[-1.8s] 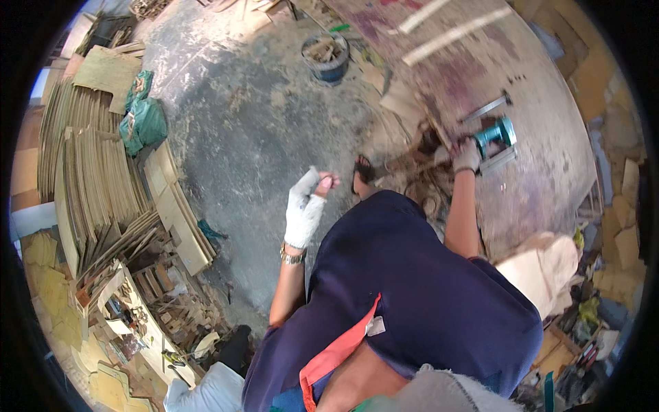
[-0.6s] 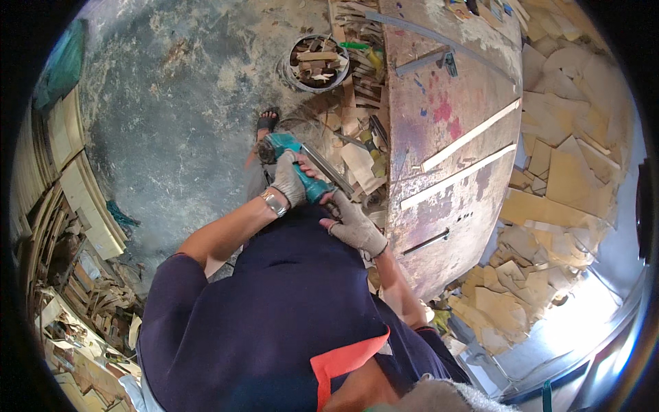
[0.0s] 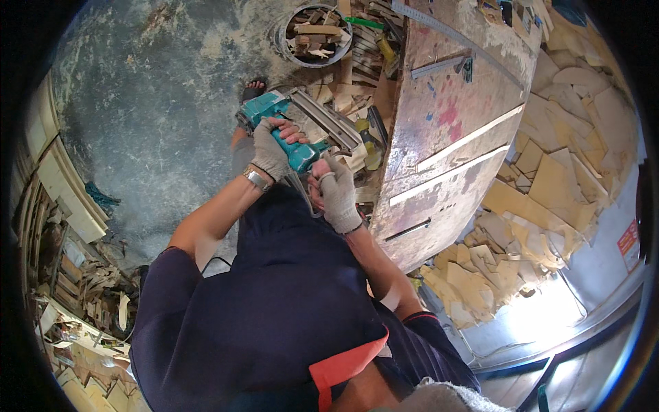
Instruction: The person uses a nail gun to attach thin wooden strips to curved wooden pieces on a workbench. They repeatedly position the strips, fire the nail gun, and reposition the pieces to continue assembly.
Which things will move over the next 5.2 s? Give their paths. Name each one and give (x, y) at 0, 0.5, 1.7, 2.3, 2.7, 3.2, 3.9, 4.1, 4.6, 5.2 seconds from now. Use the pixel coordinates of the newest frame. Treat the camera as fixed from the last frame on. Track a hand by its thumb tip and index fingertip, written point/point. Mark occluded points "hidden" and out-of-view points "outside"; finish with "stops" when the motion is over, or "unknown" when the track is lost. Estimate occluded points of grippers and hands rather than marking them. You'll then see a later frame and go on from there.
teal nail gun: (285, 126) (350, 120) (379, 111) (379, 111) (379, 111) hidden hidden hidden hidden hidden
yellow nail gun: (387, 51) (387, 51) (385, 56) (241, 101) (186, 155) (447, 391) (483, 411) (494, 322) (458, 237) (470, 217)
air hose with coupler: (305, 198) (365, 170) hidden hidden hidden (391, 323) (379, 275) (376, 262) (367, 232) (384, 207)
left hand: (280, 117)/(277, 127) (338, 140)/(327, 128) (379, 58)/(386, 44) (248, 111)/(244, 98) (192, 136)/(191, 142) (455, 381)/(446, 364) (452, 409)/(472, 393) (442, 301)/(464, 276) (451, 209)/(419, 217) (443, 227)/(444, 216)
right hand: (320, 165)/(320, 171) (425, 124)/(414, 126) (416, 127)/(406, 134) (410, 123)/(402, 129) (363, 192)/(368, 181) (381, 312)/(421, 326) (399, 361)/(458, 361) (448, 286)/(462, 255) (421, 213)/(410, 207) (433, 178)/(438, 158)

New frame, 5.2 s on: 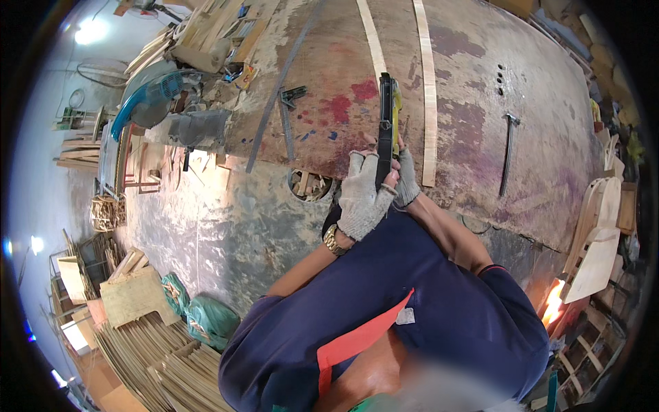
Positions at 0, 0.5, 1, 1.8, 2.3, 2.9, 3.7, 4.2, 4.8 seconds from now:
yellow nail gun: (389, 124) (377, 114) (354, 98) (382, 129) (382, 142) (368, 125) (430, 196) (461, 224) (484, 177)
air hose with coupler: (382, 218) (379, 193) hidden hidden hidden hidden (391, 264) (411, 285) (452, 250)
strip of metal staples: hidden hidden hidden hidden hidden (293, 52) (418, 169) (451, 211) (480, 158)
left hand: (394, 171)/(389, 162) (365, 161)/(353, 151) (341, 147)/(342, 148) (289, 57)/(292, 60) (258, 30)/(256, 31) (286, 44)/(286, 50) (426, 187)/(413, 181) (465, 209)/(461, 205) (483, 163)/(473, 156)
right hand: (398, 135)/(363, 136) (397, 127)/(379, 132) (378, 113)/(344, 115) (390, 145)/(371, 154) (390, 162)/(368, 167) (379, 137)/(353, 139) (439, 209)/(412, 205) (465, 239)/(440, 239) (490, 194)/(472, 193)

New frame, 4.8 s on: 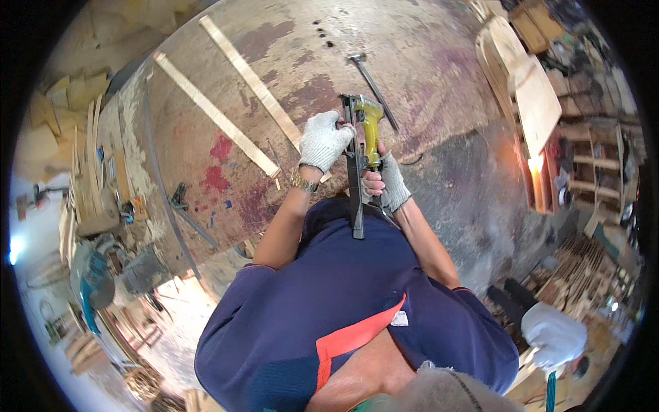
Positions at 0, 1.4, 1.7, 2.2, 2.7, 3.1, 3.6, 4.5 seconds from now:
yellow nail gun: (364, 134) (351, 114) (354, 113) (351, 110) (361, 93) (368, 88) (370, 89) (368, 95)
air hose with coupler: (386, 215) hidden hidden (405, 163) (402, 164) hidden hidden hidden
strip of metal staples: (345, 124) hidden hidden hidden (328, 95) hidden hidden hidden
left hand: (350, 126)/(338, 127) (313, 123)/(316, 133) (316, 117)/(319, 127) (312, 116)/(315, 126) (337, 100)/(325, 109) (347, 92)/(335, 102) (344, 87)/(329, 98) (342, 97)/(337, 104)
right hand: (382, 141)/(363, 156) (355, 109)/(358, 133) (357, 107)/(363, 132) (355, 103)/(357, 131) (367, 92)/(361, 123) (373, 92)/(366, 124) (371, 93)/(362, 122) (368, 99)/(364, 126)

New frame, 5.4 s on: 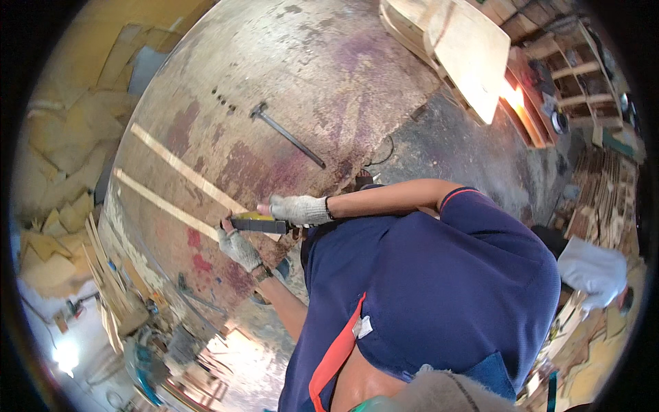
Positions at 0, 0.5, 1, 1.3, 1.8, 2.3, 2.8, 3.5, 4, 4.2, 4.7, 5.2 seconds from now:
yellow nail gun: (257, 221) (264, 209) (273, 183) (280, 190) stops
air hose with coupler: hidden (324, 214) (336, 203) (343, 197) stops
curved wooden panel: (470, 54) (470, 54) (470, 54) (470, 54) (470, 53) (436, 92) (344, 124) (348, 77) (338, 85) (334, 79) (351, 95) (351, 95)
thin wooden strip: (196, 179) (196, 179) (196, 179) (196, 179) (196, 179) (196, 179) (196, 179) (196, 179) (196, 179) (196, 179) (196, 179) (211, 188)
left hand: (222, 221)/(228, 212) (225, 207)/(232, 201) (226, 208)/(209, 211) (228, 222)/(210, 228) (275, 175)/(248, 175) (350, 105)/(351, 109) (317, 154)/(313, 161) (370, 83)/(333, 54) (369, 84)/(332, 65) (383, 84)/(338, 55) (245, 214)/(242, 217) (256, 208)/(243, 208)
right hand: (261, 208)/(279, 230) (262, 202)/(280, 215) (280, 190)/(283, 179) (329, 135)/(333, 128) (484, 95)/(473, 93) (445, 159)/(442, 152) (403, 178)/(393, 164) (411, 114)/(398, 120) (409, 147)/(401, 152) (403, 149)/(396, 152) (362, 183)/(363, 181) (308, 233)/(307, 220)

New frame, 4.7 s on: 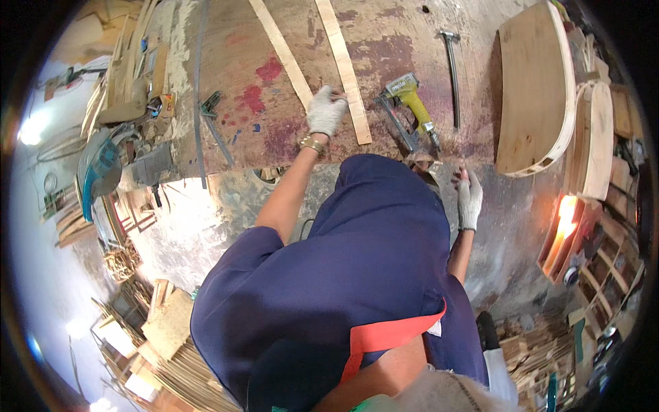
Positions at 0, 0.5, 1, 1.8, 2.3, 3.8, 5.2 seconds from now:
curved wooden panel: (535, 91) (535, 91) (535, 91) (535, 91) (535, 91) (522, 49) (528, 73)
thin wooden strip: (344, 64) (334, 44) (404, 72) (531, 90) (527, 100) (544, 90) (540, 71)
left hand: (349, 94)/(340, 94) (355, 97)/(341, 86) (402, 106)/(404, 87) (541, 141)/(533, 140) (546, 133)/(536, 122) (502, 155)/(508, 151) (504, 162)/(508, 164)
right hand: (463, 171)/(460, 168) (402, 167)/(407, 155) (441, 167)/(446, 154) (490, 170)/(481, 168) (492, 153)/(486, 151) (557, 141)/(560, 142) (561, 173)/(566, 173)

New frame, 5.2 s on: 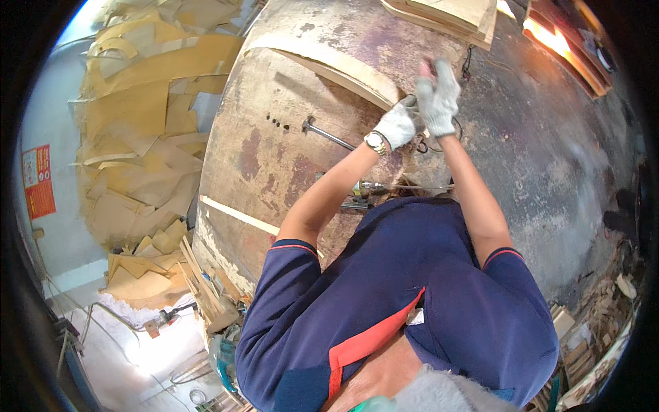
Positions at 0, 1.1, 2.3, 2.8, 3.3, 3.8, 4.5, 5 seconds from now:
thin wooden strip: (335, 60) (235, 55) (321, 9) (344, 57) (365, 75) (363, 77) (360, 67) (349, 71)
left hand: (421, 124)/(427, 119) (424, 111)/(427, 101) (407, 96)/(406, 72) (401, 104)/(402, 79) (392, 107)/(402, 79) (391, 107)/(401, 86) (353, 77)/(363, 46) (338, 81)/(347, 54)
right hand: (421, 69)/(425, 60) (443, 117)/(430, 130) (429, 98)/(422, 108) (428, 114)/(423, 114) (428, 118)/(425, 120) (419, 129)/(425, 120) stops

